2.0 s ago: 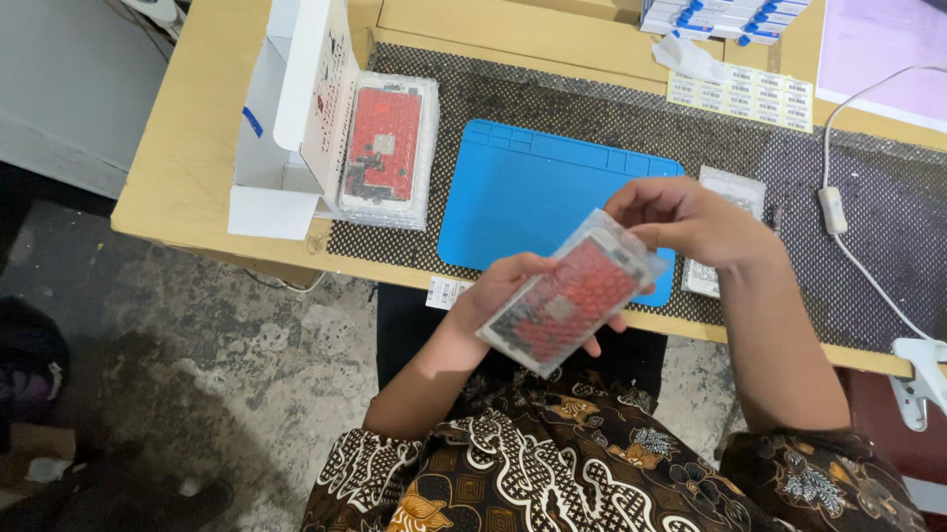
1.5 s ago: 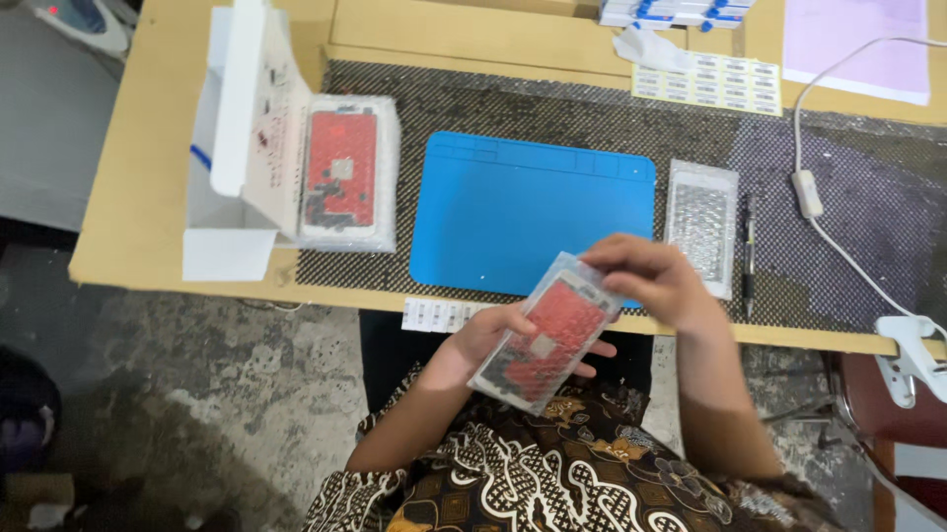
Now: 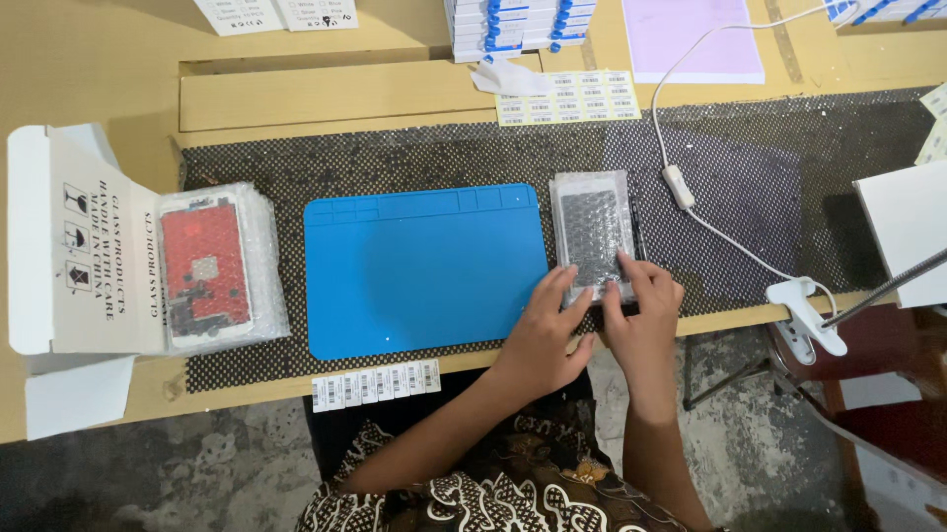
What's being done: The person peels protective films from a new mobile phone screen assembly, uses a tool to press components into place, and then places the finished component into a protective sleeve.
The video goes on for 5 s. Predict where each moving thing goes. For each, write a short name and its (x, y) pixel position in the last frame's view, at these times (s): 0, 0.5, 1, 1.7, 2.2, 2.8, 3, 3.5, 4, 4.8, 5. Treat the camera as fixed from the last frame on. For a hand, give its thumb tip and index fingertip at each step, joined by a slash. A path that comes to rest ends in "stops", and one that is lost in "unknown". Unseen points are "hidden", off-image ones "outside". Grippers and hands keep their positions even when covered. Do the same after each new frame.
bubble-wrapped phone screen: (593, 236) (566, 250) stops
red-backed phone screen assembly: (206, 269) (206, 269) (206, 269) (271, 324) (428, 323) (439, 316) (438, 316) (442, 311) (446, 315) (476, 310) (501, 299)
clear bubble-wrap sleeve: (210, 269) (210, 269) (210, 269) (271, 328) (426, 326) (434, 319) (433, 319) (426, 315) stops
left hand: (591, 342)/(594, 296) (510, 417)/(522, 369) (263, 379)/(230, 339) (247, 401)/(242, 407) (360, 391)/(360, 356) (401, 374)/(384, 313) (398, 372)/(381, 317) (389, 372)/(366, 311) (417, 384)/(378, 310) (439, 376)/(417, 292) (434, 359)/(420, 285)
right hand: (610, 293)/(618, 264) (616, 299)/(620, 275) (514, 326)/(503, 330) (489, 326)/(484, 328) (518, 308)/(523, 293) (488, 327)/(482, 317) (490, 326)/(482, 320) (506, 309)/(515, 326) (504, 315)/(515, 334) (536, 311)/(543, 336) (570, 298)/(576, 322)

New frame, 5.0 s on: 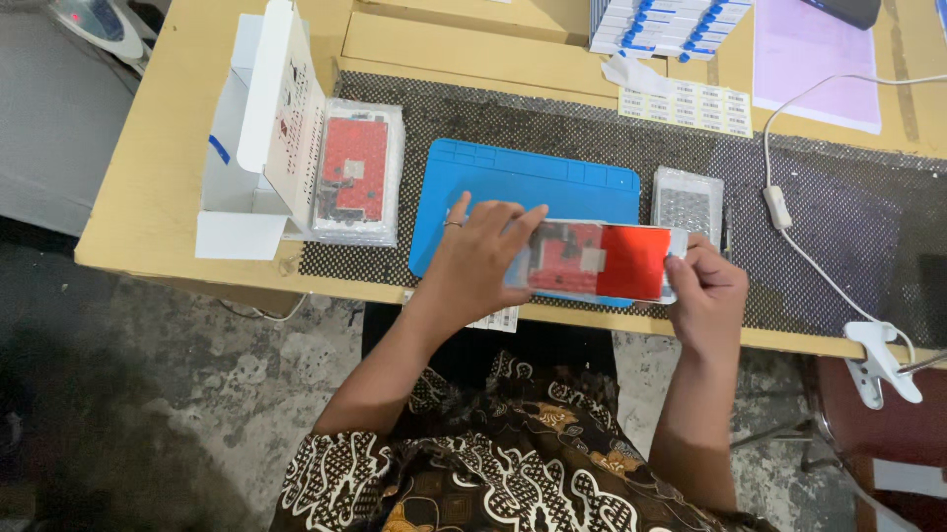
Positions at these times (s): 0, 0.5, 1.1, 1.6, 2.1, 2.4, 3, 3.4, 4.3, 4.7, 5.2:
red-backed phone screen assembly: (599, 262) (682, 257) (689, 111) outside outside (620, 43) (632, 26) (627, 17) (630, 15) (634, 12) (638, 12)
clear bubble-wrap sleeve: (527, 256) (472, 182) (472, 169) stops
left hand: (530, 295)/(547, 217) (533, 271)/(509, 191) (615, 209)/(641, 128) (593, 90)/outside (557, 92)/(593, 19) (537, 127)/(584, 93) (566, 110)/(579, 79) (567, 106)/(576, 83) (562, 118)/(575, 94) (578, 94)/(589, 77) (580, 97)/(585, 85)
right hand: (672, 271)/(671, 295) (761, 263)/(737, 263) (881, 49)/(798, 15) (659, 51)/(670, 19) (616, 73)/(626, 40) (625, 138)/(611, 121) (609, 137)/(633, 96) (603, 114)/(607, 97) (595, 131)/(605, 108) (607, 139)/(615, 109) (600, 146)/(616, 114)

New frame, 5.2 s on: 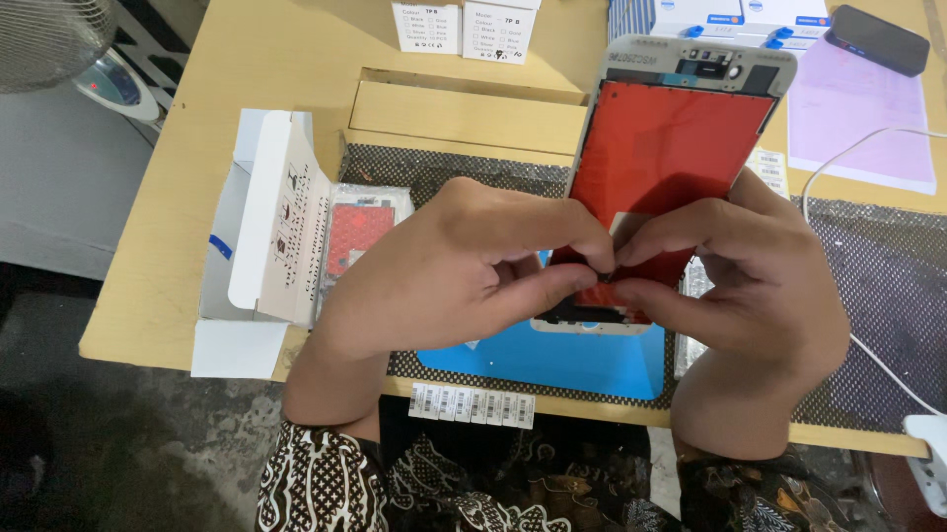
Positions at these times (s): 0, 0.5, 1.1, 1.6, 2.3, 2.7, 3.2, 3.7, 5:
red-backed phone screen assembly: (660, 180) (665, 178) (671, 159) (675, 159) (682, 152) (674, 147) (684, 128) (660, 123) (668, 137)
left hand: (592, 282)/(598, 279) (583, 286)/(604, 274) (565, 260)/(618, 254) (585, 293)/(620, 262) (584, 259)/(595, 255) (581, 254)/(601, 252) (587, 267)/(607, 254) (571, 247)/(571, 247) (576, 250)/(633, 193)
right hand: (617, 296)/(635, 266) (624, 284)/(636, 262) (634, 255)/(653, 231) (619, 258)/(653, 232) (622, 270)/(659, 233) (632, 282)/(646, 221) (658, 219)/(667, 204) (653, 288)/(630, 196) (600, 255)/(655, 201)

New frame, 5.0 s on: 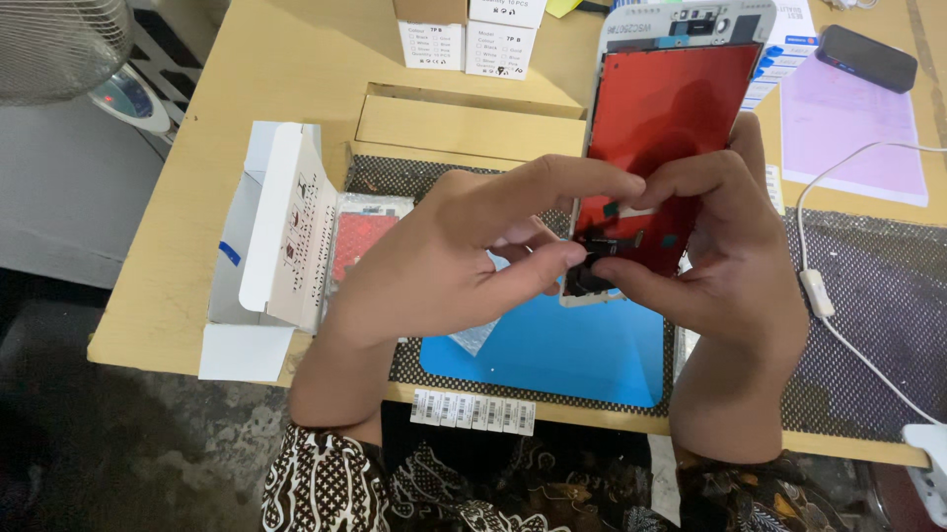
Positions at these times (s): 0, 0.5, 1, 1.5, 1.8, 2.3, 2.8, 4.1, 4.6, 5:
red-backed phone screen assembly: (660, 148) (663, 151) (662, 156) (657, 159) (656, 157) (653, 155) (667, 147) (641, 115) (638, 112) (642, 101)
left hand: (574, 254)/(627, 199) (572, 250)/(624, 183) (575, 247)/(622, 198) (590, 254)/(619, 186) (597, 245)/(620, 184) (590, 237)/(624, 193) (583, 291)/(642, 136) (584, 257)/(601, 68) (572, 259)/(592, 68) (616, 229)/(545, 28)
right hand: (597, 260)/(649, 209) (598, 266)/(648, 217) (592, 287)/(650, 216) (587, 283)/(641, 215) (583, 274)/(638, 209) (582, 271)/(636, 211) (614, 251)/(666, 177) (633, 253)/(680, 137) (663, 240)/(690, 149) (655, 228)/(703, 182)

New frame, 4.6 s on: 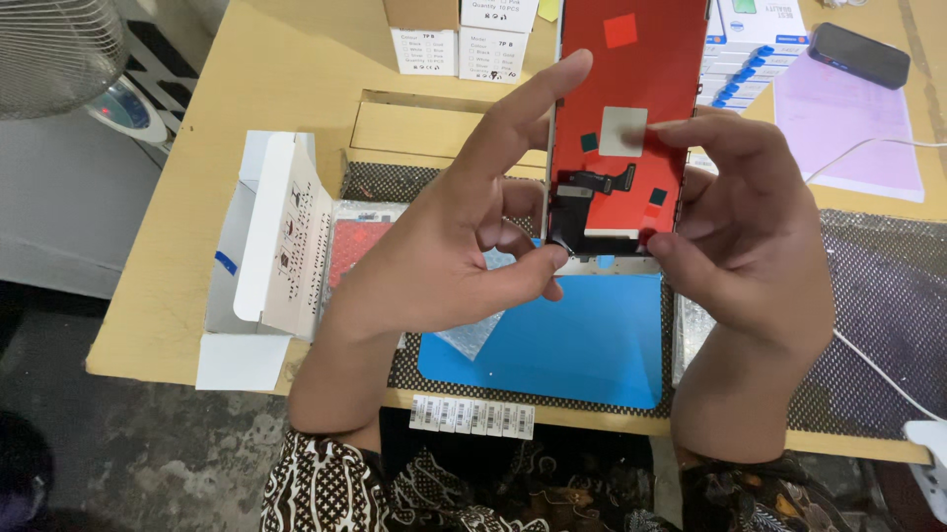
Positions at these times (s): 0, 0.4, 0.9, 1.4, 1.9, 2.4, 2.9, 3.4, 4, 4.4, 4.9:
red-backed phone screen assembly: (624, 115) (628, 104) (628, 116) (621, 121) (613, 120) (619, 115) (627, 115) (594, 101) (578, 100) (570, 95) (569, 103)
left hand: (563, 262)/(577, 73) (607, 232)/(529, 35) (588, 241)/(621, 176) (572, 236)/(608, 204) (572, 234)/(606, 199) (579, 224)/(624, 175) (587, 221)/(622, 197) (572, 201)/(615, 135) (566, 209)/(590, 180) (560, 197)/(591, 159) (553, 210)/(594, 144)
right hand: (654, 242)/(678, 150) (645, 229)/(691, 184) (637, 227)/(664, 200) (618, 229)/(640, 210) (621, 228)/(640, 212) (628, 208)/(633, 208) (630, 209)/(626, 214) (610, 195)/(621, 209) (597, 215)/(651, 247) (611, 249)/(653, 279) (612, 254)/(626, 300)

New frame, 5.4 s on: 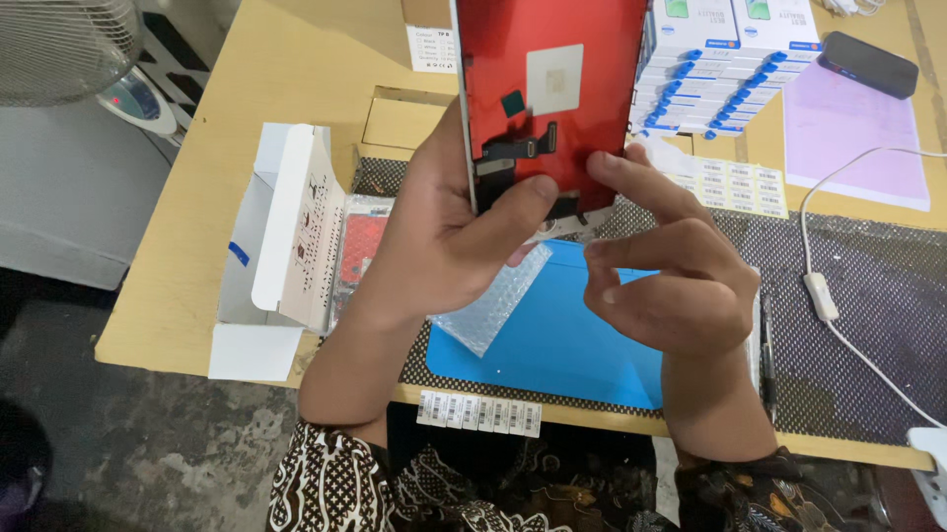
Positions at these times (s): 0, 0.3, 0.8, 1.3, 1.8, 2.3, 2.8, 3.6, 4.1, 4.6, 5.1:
red-backed phone screen assembly: (552, 83) (569, 94) (578, 116) (580, 121) (585, 128) (585, 133) (590, 134) (617, 93) (656, 121) (677, 118) (735, 154)
left hand: (551, 183)/(563, 143) (558, 205)/(542, 204) (560, 231)/(557, 191) (561, 240)/(559, 193) (567, 250)/(560, 214) (563, 254)/(564, 206) (570, 258)/(569, 203) (595, 212)/(616, 175) (615, 230)/(639, 202) (629, 233)/(663, 201) (649, 261)/(681, 243)
right hand: (591, 264)/(622, 301) (589, 300)/(626, 324) (616, 325)/(607, 339) (616, 352)/(627, 375) (603, 348)/(636, 385) (604, 345)/(635, 379) (617, 361)/(637, 399) (614, 221)/(662, 224) (646, 211)/(726, 174) (644, 207)/(807, 54) (657, 265)/(851, 121)

